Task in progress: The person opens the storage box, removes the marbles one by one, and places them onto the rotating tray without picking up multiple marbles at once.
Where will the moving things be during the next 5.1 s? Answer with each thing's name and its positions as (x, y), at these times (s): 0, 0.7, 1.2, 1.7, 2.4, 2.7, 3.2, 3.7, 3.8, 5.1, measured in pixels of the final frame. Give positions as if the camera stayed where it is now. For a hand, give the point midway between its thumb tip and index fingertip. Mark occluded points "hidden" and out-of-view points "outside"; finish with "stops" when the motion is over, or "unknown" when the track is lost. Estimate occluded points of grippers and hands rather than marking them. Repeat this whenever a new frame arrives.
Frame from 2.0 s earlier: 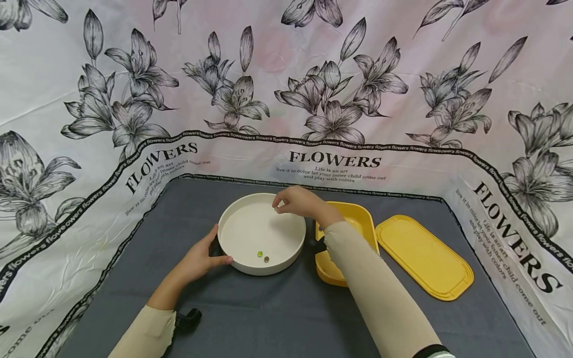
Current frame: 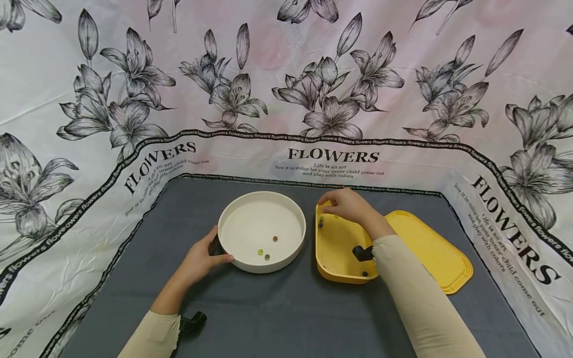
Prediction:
blue marble: (321, 225) (321, 225) (321, 224) (322, 224) (324, 212) (324, 211) (317, 208) (305, 206) (303, 204) (263, 208)
right hand: (323, 208) (327, 224) (324, 226) (324, 226) (327, 214) (326, 210) (320, 207) (309, 205) (307, 204) (268, 209)

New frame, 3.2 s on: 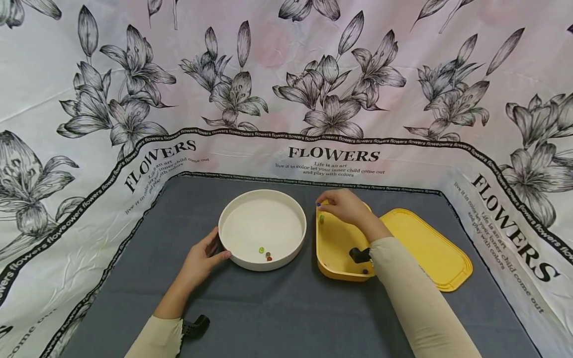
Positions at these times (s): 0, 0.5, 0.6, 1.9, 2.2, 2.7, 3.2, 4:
blue marble: (319, 207) (308, 204) (306, 203) (265, 206) (262, 214) (265, 260) stops
right hand: (321, 206) (310, 204) (308, 203) (269, 207) (266, 208) (278, 201) (303, 199) (326, 207)

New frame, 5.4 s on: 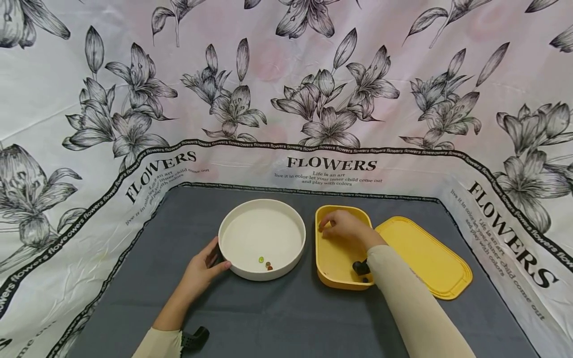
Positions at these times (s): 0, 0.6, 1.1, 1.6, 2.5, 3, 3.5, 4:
brown marble: (321, 228) (322, 228) (322, 222) (322, 216) (293, 211) (270, 216) (261, 224) (246, 246)
right hand: (324, 232) (324, 233) (326, 222) (323, 216) (294, 214) (275, 218) (269, 222) (279, 216)

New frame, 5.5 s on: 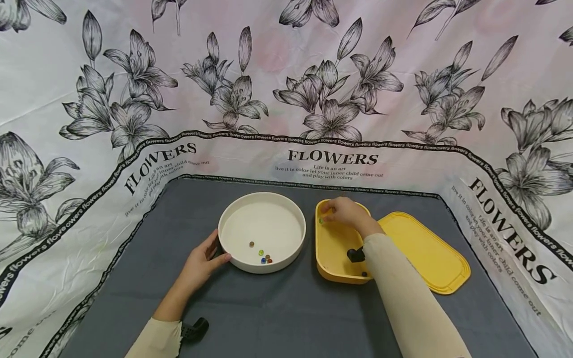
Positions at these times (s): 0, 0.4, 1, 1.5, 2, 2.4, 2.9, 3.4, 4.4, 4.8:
green marble: (321, 220) (322, 219) (324, 210) (307, 207) (291, 218) (274, 228) (265, 237) (258, 252) stops
right hand: (326, 216) (325, 220) (326, 211) (309, 208) (293, 218) (279, 228) (270, 234) (288, 226) (337, 204) (339, 205)

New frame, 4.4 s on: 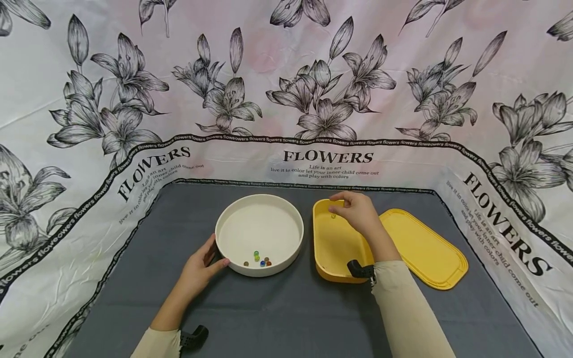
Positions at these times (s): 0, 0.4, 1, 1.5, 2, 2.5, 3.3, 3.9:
clear yellowish marble: (333, 216) (333, 216) (333, 216) (334, 217) (333, 216) (334, 209) (321, 208) (302, 210)
right hand: (333, 204) (336, 204) (337, 212) (338, 215) (337, 214) (336, 207) (324, 206) (304, 208)

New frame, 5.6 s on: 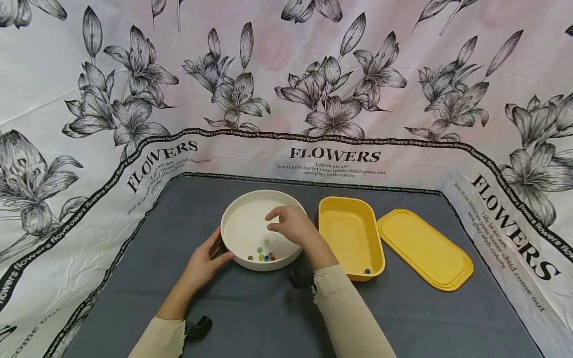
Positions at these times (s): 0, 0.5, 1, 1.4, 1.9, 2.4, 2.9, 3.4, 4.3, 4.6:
blue marble: (367, 271) (367, 271) (367, 271) (367, 271) (367, 271) (367, 271) (367, 267) (350, 252) (326, 226) (311, 225)
right hand: (272, 223) (290, 223) (314, 226) (343, 235) (361, 256) (368, 266) (370, 266) (352, 253) (330, 230) (315, 228)

